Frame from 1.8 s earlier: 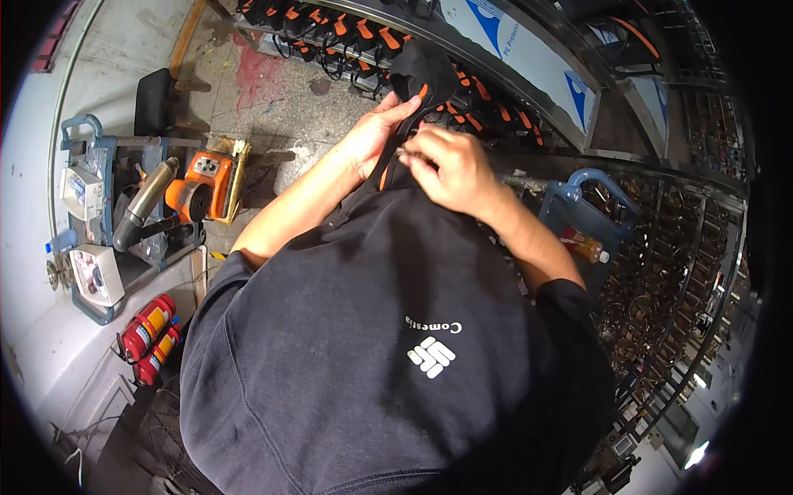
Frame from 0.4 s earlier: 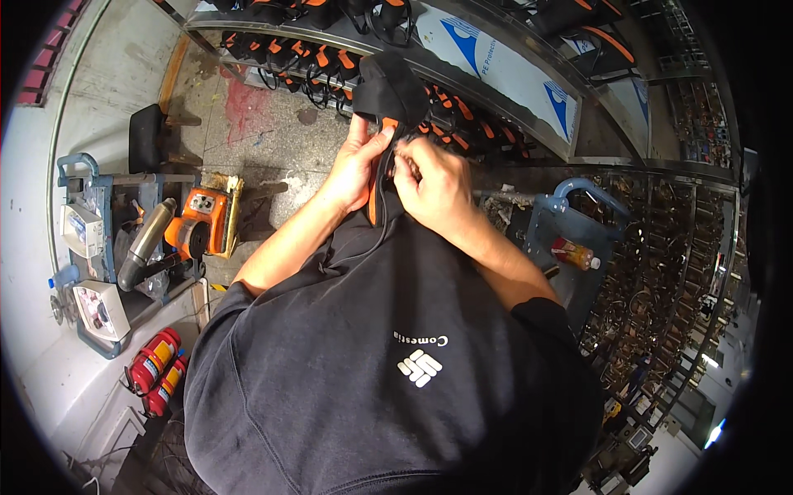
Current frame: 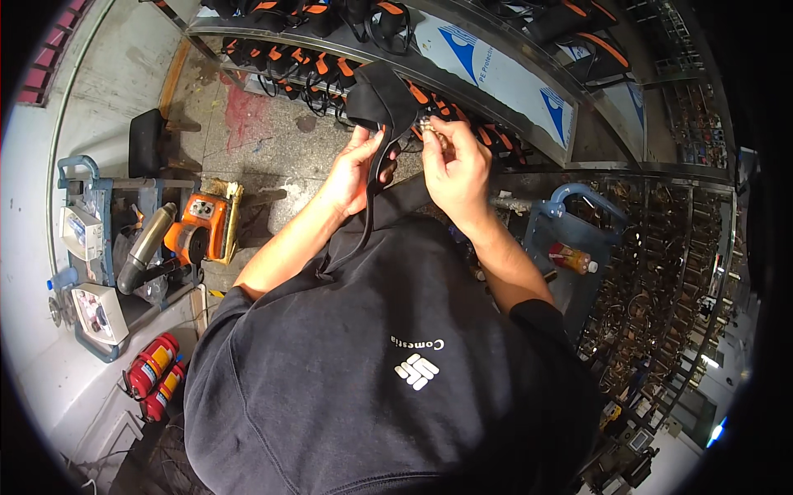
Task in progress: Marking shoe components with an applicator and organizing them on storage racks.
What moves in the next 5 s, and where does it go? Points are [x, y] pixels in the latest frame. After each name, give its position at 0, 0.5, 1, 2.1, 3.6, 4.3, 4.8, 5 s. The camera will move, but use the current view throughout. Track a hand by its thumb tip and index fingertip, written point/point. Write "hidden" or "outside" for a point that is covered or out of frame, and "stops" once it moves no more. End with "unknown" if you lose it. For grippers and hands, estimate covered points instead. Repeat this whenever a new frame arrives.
black high-heeled sandal with orange insole: [379, 124] [367, 102] [453, 69] [540, 131] [440, 155] [428, 159] [386, 137] [377, 140]
small metal-tipped lighter: [426, 126] [444, 141] hidden hidden hidden hidden hidden hidden
left hand: [375, 151]/[389, 124] [374, 123]/[343, 71] [390, 109]/[368, 45] [409, 119]/[413, 97] [391, 151]/[380, 160] [354, 125]/[373, 132] [300, 128]/[325, 109] [295, 131]/[314, 108]
right hand: [421, 150]/[421, 146] [429, 174]/[427, 148] [482, 150]/[493, 120] [589, 191]/[585, 156] [491, 162]/[484, 138] [491, 158]/[477, 150] [458, 153]/[436, 142] [447, 156]/[425, 140]

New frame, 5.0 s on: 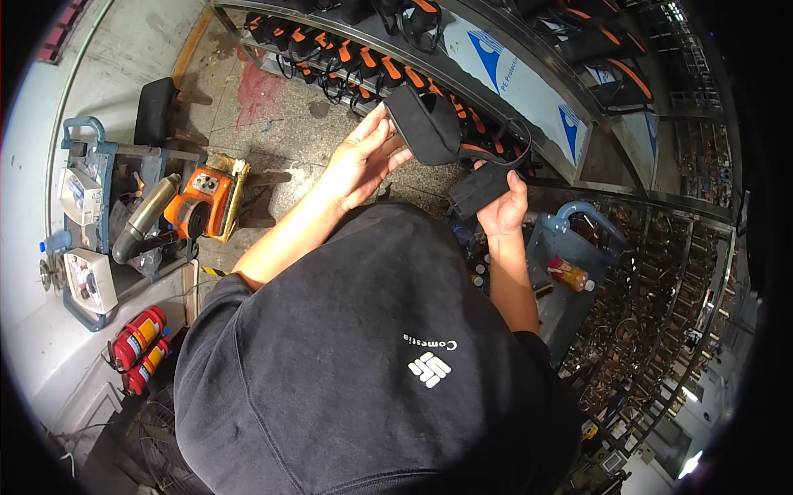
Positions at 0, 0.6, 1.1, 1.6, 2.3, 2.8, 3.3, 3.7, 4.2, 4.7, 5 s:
black high-heeled sandal with orange insole: [457, 148] [418, 139] [311, 125] [332, 121] [207, 168] [199, 180] [192, 179] [192, 181] [195, 173] [324, 140] [372, 166]
left hand: [386, 125]/[401, 104] [349, 107]/[384, 96] [279, 94]/[305, 88] [308, 85]/[333, 83] [182, 164]/[197, 153] [176, 176]/[187, 165] [171, 175]/[181, 164] [172, 176]/[180, 165] [175, 164]/[186, 155] [311, 112]/[324, 128] [361, 133]/[368, 153]
right hand: [513, 174]/[493, 156] [462, 190]/[461, 159] [412, 198]/[411, 182] [447, 218]/[443, 214] [421, 209]/[417, 203] [416, 200]/[409, 195] [414, 201]/[407, 201] [399, 192]/[396, 197] [349, 171]/[353, 171] [345, 162]/[336, 106] [388, 180]/[379, 135]

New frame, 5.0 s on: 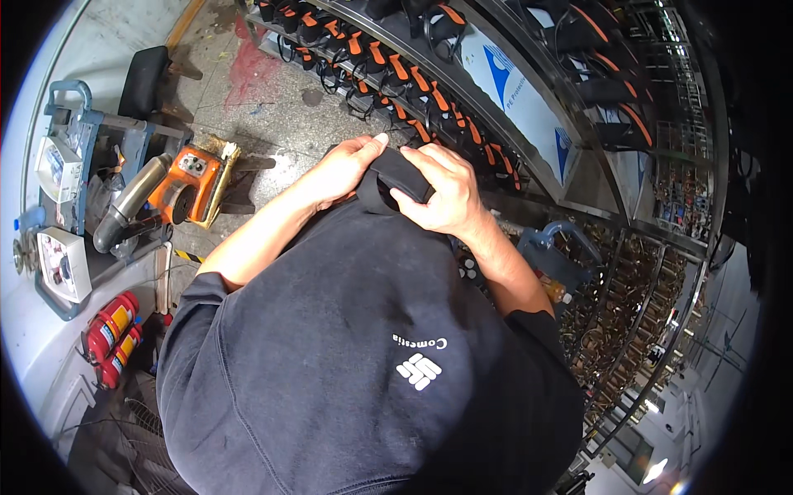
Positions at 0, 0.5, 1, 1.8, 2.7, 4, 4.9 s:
black high-heeled sandal with orange insole: [389, 177] [418, 193] [439, 154] [437, 156] [466, 155] [550, 224] [545, 218]
small metal-tipped lighter: hidden hidden hidden hidden [507, 207] [551, 258] hidden
left hand: [381, 140]/[384, 161] [413, 157]/[413, 174] [433, 178]/[438, 178] [451, 189]/[453, 199] [466, 183]/[473, 176] [538, 255]/[539, 252] [542, 230]/[540, 235]
right hand: [404, 193]/[404, 147] [428, 207]/[440, 174] [465, 190]/[494, 161] [458, 204]/[480, 180] [487, 203]/[509, 174] [545, 266]/[548, 262] [518, 237]/[513, 237]

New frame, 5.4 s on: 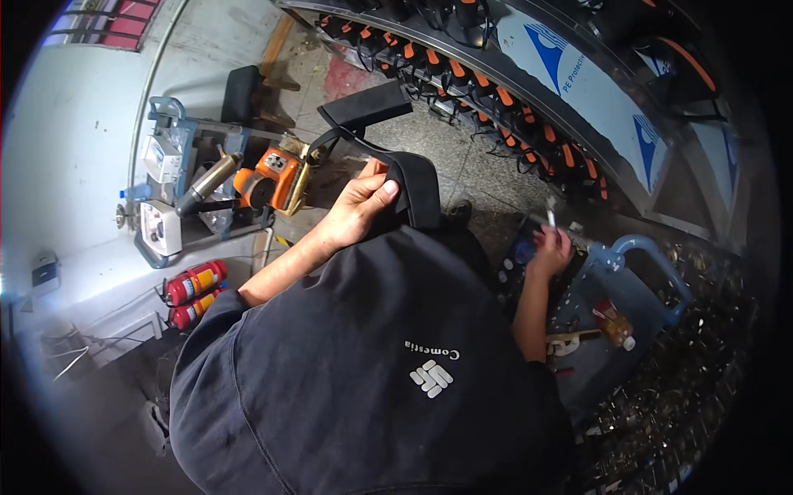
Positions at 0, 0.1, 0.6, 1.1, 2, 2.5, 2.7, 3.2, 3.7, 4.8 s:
black high-heeled sandal with orange insole: [385, 153] [367, 150] [319, 144] [305, 145] [319, 142] [324, 148] [324, 149] [334, 150] stops
white syringe applicator: [551, 220] [526, 191] [350, 196] [330, 197] [339, 189] [346, 197] [348, 201] [350, 202] [353, 201] hidden
left hand: [398, 186]/[406, 199] [378, 186]/[387, 197] [330, 191]/[347, 188] [314, 185]/[329, 185] [328, 171]/[341, 178] [332, 170]/[339, 186] [333, 170]/[338, 187] [340, 172]/[354, 177] [340, 163]/[335, 187] [341, 165]/[336, 187]
right hand: [551, 232]/[556, 229] [533, 217]/[540, 213] [356, 221]/[370, 227] [337, 219]/[343, 228] [345, 215]/[348, 227] [352, 223]/[356, 236] [354, 227]/[358, 240] [356, 229]/[361, 242] [360, 226]/[365, 239] unknown

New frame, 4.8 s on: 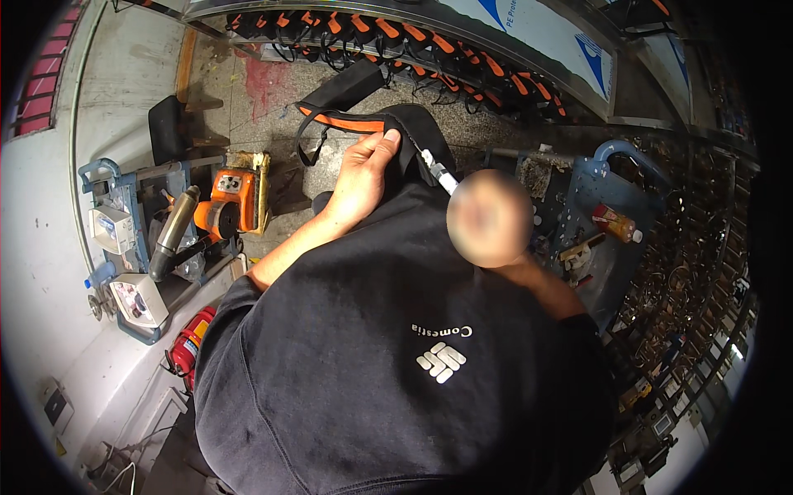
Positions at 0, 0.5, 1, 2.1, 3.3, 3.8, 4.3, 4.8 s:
black high-heeled sandal with orange insole: [380, 121] [376, 120] [370, 117] [338, 82] [426, 115] [475, 129] [424, 88] [402, 74]
left hand: [391, 136]/[393, 161] [387, 134]/[391, 158] [377, 134]/[392, 143] [354, 107]/[371, 100] [389, 129]/[401, 128] [417, 111]/[437, 131] [341, 112]/[361, 100] [314, 100]/[334, 85]

